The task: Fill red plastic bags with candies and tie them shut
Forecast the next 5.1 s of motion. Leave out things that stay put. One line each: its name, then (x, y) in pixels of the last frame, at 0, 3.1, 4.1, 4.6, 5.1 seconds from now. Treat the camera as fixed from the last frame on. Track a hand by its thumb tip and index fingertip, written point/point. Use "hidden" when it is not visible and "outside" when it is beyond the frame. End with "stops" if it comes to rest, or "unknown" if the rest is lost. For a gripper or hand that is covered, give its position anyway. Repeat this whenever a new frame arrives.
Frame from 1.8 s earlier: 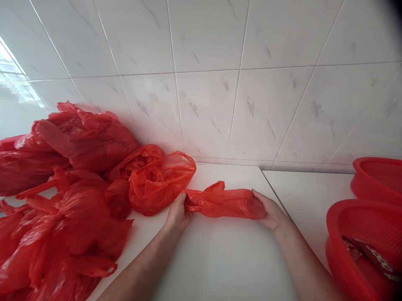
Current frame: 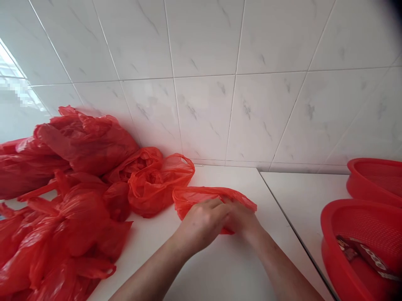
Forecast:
red plastic bag: (214, 205) (215, 226) (217, 225) (218, 228) (222, 227)
handful of red-wrapped candies: (351, 248) (385, 270) (356, 251) (355, 247) (298, 206)
left hand: (216, 215)/(223, 217) (186, 203)/(187, 205) (189, 204)/(190, 205) (188, 207)/(187, 200) (191, 221)/(184, 206)

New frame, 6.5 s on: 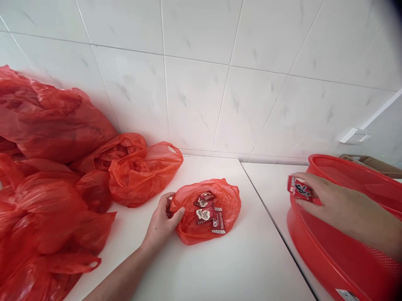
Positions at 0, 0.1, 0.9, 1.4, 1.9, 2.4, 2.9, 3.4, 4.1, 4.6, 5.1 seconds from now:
red plastic bag: (206, 212) (205, 212) (200, 214) (210, 184) (213, 174) (209, 174) (218, 185) (213, 205) (219, 205) (216, 205) (214, 213)
red candy packet: (279, 189) (276, 186) (195, 207) hidden hidden hidden hidden hidden hidden hidden hidden
left hand: (183, 206)/(177, 196) (183, 207)/(177, 196) (177, 206)/(172, 194) (162, 147)/(149, 137) (174, 147)/(181, 141) (167, 154)/(174, 145) (171, 145)/(168, 147) (207, 156)/(199, 151) (211, 166)/(208, 175) (212, 175)/(210, 178) (196, 238)/(197, 235)

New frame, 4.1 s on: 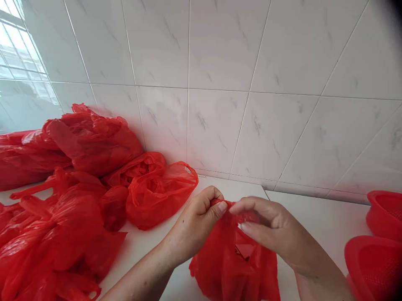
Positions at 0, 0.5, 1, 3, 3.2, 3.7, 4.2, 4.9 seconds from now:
red plastic bag: (234, 259) (230, 257) (228, 260) outside outside hidden hidden hidden
red plastic bag: hidden hidden hidden hidden hidden hidden (161, 153) (234, 209)
left hand: (226, 201)/(221, 211) (227, 211)/(224, 215) (203, 295)/(204, 293) (48, 187)/(38, 179) (111, 175)/(110, 161) (169, 188)/(168, 183) (157, 167)/(168, 155) (228, 215)/(224, 210)
right hand: (242, 220)/(230, 213) (237, 204)/(226, 194) (234, 201)/(230, 197) (230, 209)/(229, 207) (229, 209)/(228, 208) (230, 208)/(226, 207) (230, 208)/(226, 208) (238, 200)/(227, 200)

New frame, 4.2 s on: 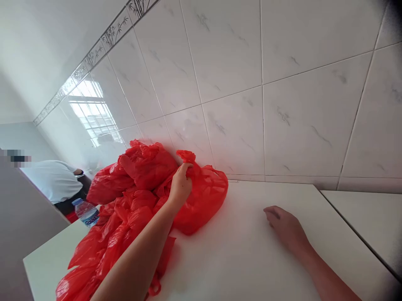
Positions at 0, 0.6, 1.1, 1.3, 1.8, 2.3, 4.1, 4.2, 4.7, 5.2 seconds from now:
red plastic bag: (188, 165) (270, 213) (242, 225) (251, 224) (254, 225) (264, 211) (258, 217) (261, 228) (264, 237) (265, 237)
left hand: (187, 178)/(194, 166) (261, 220)/(257, 215) unknown
right hand: (269, 213)/(266, 213) (275, 203)/(262, 204) (256, 222)/(248, 210) (263, 219)/(258, 210) (266, 217)/(267, 195) (298, 206)/(301, 202) (264, 229)/(265, 228) (264, 230)/(266, 225) unknown

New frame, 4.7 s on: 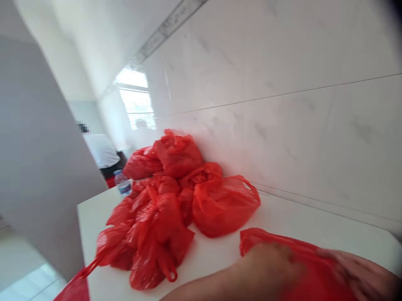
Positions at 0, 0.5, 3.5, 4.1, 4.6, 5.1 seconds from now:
red plastic bag: (298, 266) (301, 267) (289, 271) (300, 276) (300, 280) (303, 280)
handful of red and yellow wrapped candies: hidden hidden hidden hidden outside (281, 258)
left hand: (285, 281)/(290, 280) outside (262, 233)/(256, 217) (264, 235)/(253, 213) (260, 235)/(256, 216) (259, 232)/(255, 215)

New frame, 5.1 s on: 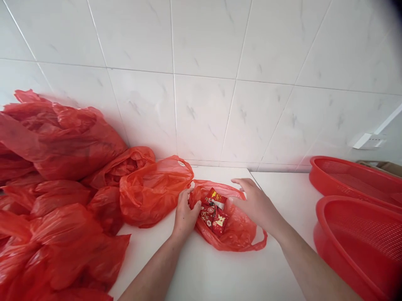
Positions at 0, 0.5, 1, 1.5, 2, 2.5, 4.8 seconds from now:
red plastic bag: (226, 217) (227, 218) (233, 213) (233, 237) (228, 235) (226, 230) hidden
left hand: (199, 201)/(194, 189) (194, 197)/(190, 186) (205, 210)/(192, 188) (226, 245)/(218, 201) (208, 210)/(212, 213) (208, 211)/(210, 214) (89, 187)/(71, 169)
right hand: (233, 196)/(233, 181) (259, 231)/(262, 242) (269, 170)/(266, 175) unknown

